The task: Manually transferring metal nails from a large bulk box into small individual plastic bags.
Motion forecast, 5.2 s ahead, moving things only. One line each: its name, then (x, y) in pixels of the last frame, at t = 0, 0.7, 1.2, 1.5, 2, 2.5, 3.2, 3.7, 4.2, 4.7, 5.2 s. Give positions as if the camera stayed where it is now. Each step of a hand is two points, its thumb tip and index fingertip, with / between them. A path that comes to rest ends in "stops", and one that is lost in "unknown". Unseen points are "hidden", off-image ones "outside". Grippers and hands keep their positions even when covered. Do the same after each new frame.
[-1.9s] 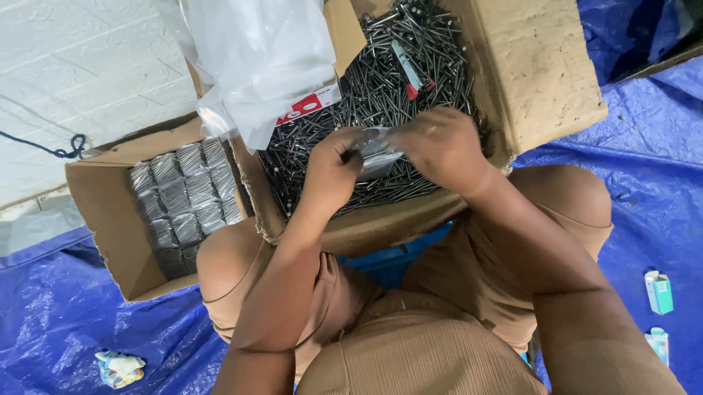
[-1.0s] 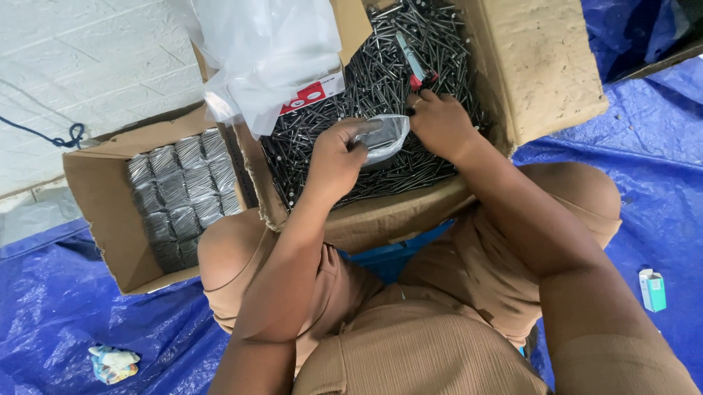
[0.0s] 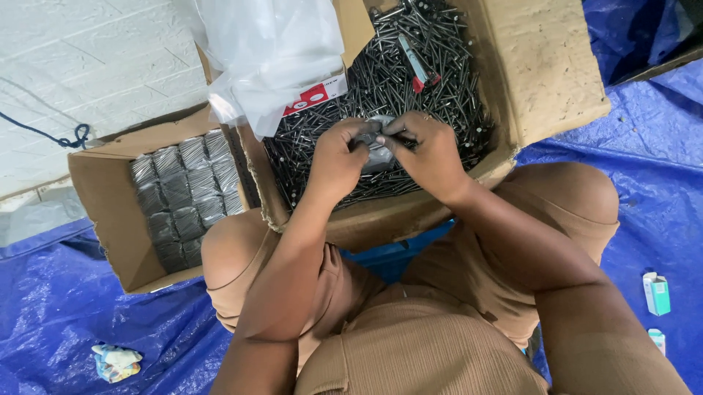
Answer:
metal nail: hidden hidden hidden (444, 109) (417, 140) hidden hidden hidden hidden hidden hidden
right hand: (383, 139)/(388, 131) (426, 111)/(422, 96) (425, 130)/(420, 117) (440, 120)/(439, 103) (408, 140)/(407, 134) (403, 146)/(399, 137) (418, 154)/(424, 142) (449, 107)/(449, 91) (396, 141)/(404, 149) (413, 138)/(399, 132) (446, 137)/(443, 127)

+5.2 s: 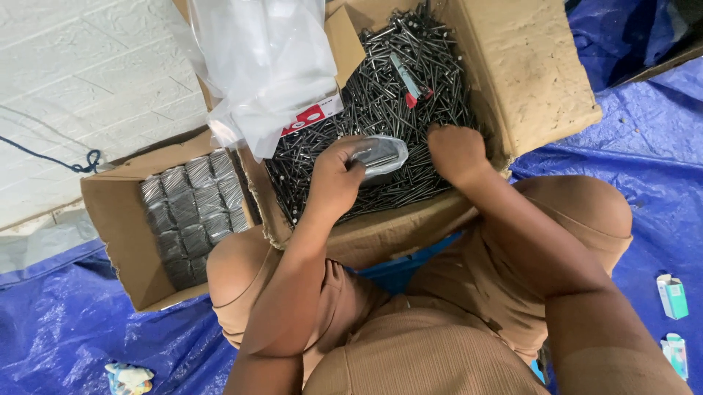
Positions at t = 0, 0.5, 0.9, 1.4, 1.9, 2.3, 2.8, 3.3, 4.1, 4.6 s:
metal nail: hidden (432, 132) (380, 152) hidden hidden hidden hidden hidden hidden hidden
metal nail: hidden hidden hidden hidden hidden (438, 113) (392, 142) hidden hidden hidden
right hand: (445, 142)/(442, 132) (441, 138)/(439, 119) (390, 152)/(395, 139) (388, 158)/(381, 155) (436, 141)/(437, 128) (432, 123)/(427, 109) (385, 149)/(386, 139) (395, 150)/(384, 151) (432, 141)/(429, 131) (424, 122)/(426, 84)

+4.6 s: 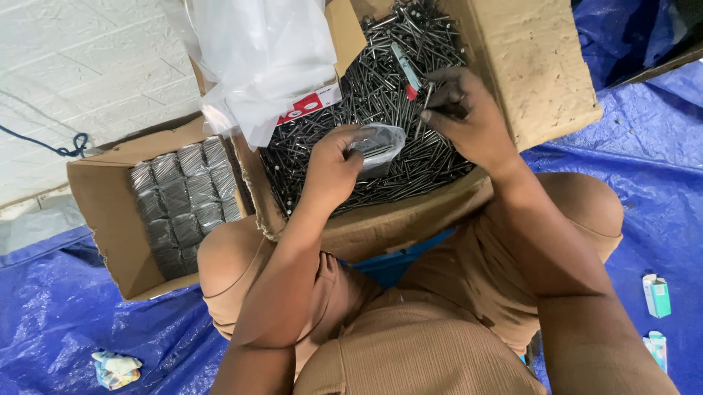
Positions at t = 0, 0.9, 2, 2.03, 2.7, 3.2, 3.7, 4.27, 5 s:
small clear plastic bag of nails: (379, 148) (369, 154) (379, 154) (378, 155) (375, 158) (380, 170) (376, 161) stops
left hand: (354, 162)/(376, 135) (356, 152)/(370, 131) (350, 150)/(372, 130) (350, 147)/(372, 127) (364, 160)/(353, 168) (363, 164)/(365, 171) (345, 150)/(351, 146) (354, 145)/(354, 148) (358, 155)/(365, 130)
right hand: (426, 117)/(429, 77) (380, 154)/(376, 154) (393, 146)/(390, 142) (394, 145)/(392, 143) (395, 165)/(388, 144) (389, 168)/(385, 164) (394, 143)/(398, 152) (395, 150)/(401, 146) (395, 158)/(391, 147)

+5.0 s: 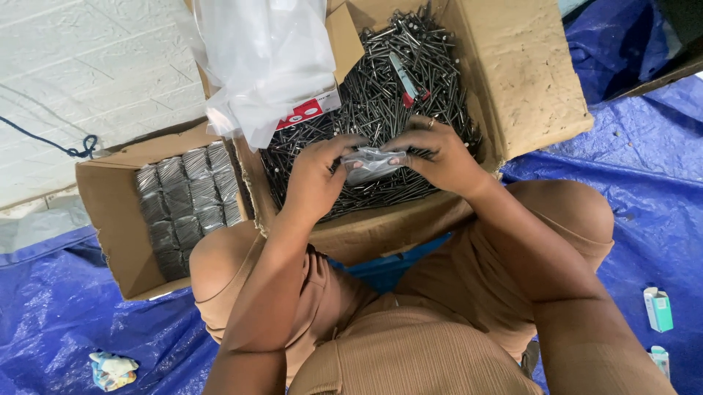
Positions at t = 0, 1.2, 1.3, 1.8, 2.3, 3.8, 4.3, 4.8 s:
left hand: (354, 157)/(361, 133) (364, 162)/(365, 177) (366, 169)/(368, 179) (366, 169)/(367, 183) (353, 165)/(350, 173) (343, 152)/(352, 153) (348, 153)/(354, 155) (349, 151)/(338, 166)
right hand: (390, 161)/(387, 151) (392, 148)/(388, 134) (383, 165)/(376, 134) (399, 134)/(383, 122) (416, 164)/(403, 149) (391, 158)/(397, 151) (389, 154)/(396, 119) (385, 144)/(384, 131)

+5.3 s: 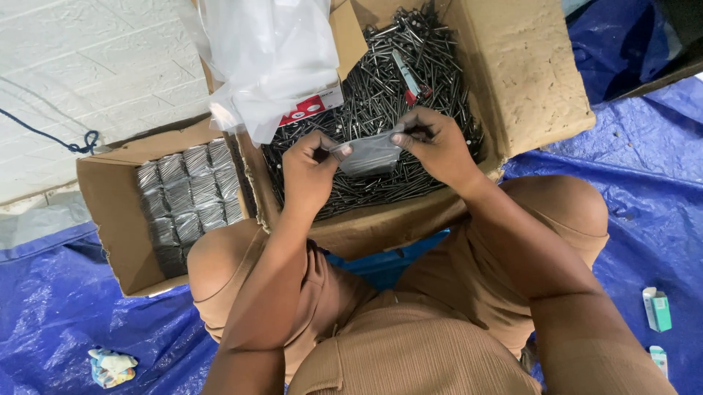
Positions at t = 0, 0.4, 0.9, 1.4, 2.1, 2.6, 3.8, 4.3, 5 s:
left hand: (348, 139)/(337, 155) (336, 141)/(337, 147) (331, 140)/(348, 139) (341, 149)/(345, 135) (348, 141)/(353, 143) (339, 150)/(351, 147) (344, 166)/(352, 150) (348, 160)/(349, 153) (344, 164)/(352, 155)
right hand: (393, 137)/(396, 132) (393, 133)/(406, 119) (395, 134)/(385, 131) (384, 148)/(383, 134) (383, 149)/(380, 134) (386, 141)/(388, 139) (384, 169)/(383, 153) (387, 148)/(387, 144) (368, 148)/(375, 148)

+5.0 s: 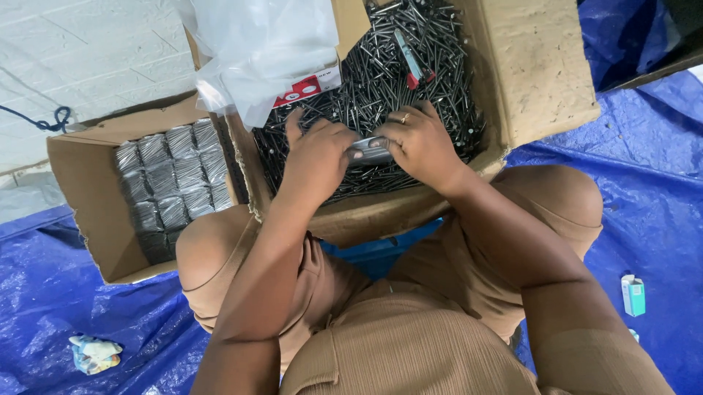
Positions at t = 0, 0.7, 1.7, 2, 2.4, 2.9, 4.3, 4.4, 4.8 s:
left hand: (346, 153)/(355, 144) (347, 135)/(355, 128) (356, 145)/(356, 148) (360, 140)/(357, 148) (353, 143)/(356, 150) (352, 143)/(353, 151) (346, 143)/(360, 139) (343, 141)/(357, 138) (358, 143)/(364, 128)
right hand: (373, 137)/(379, 136) (374, 156)/(380, 137) (370, 146)/(374, 141) (373, 142)/(377, 144) (381, 145)/(381, 138) (399, 140)/(385, 144) (375, 146)/(374, 136) (377, 143)/(374, 135) (374, 151)/(376, 151)

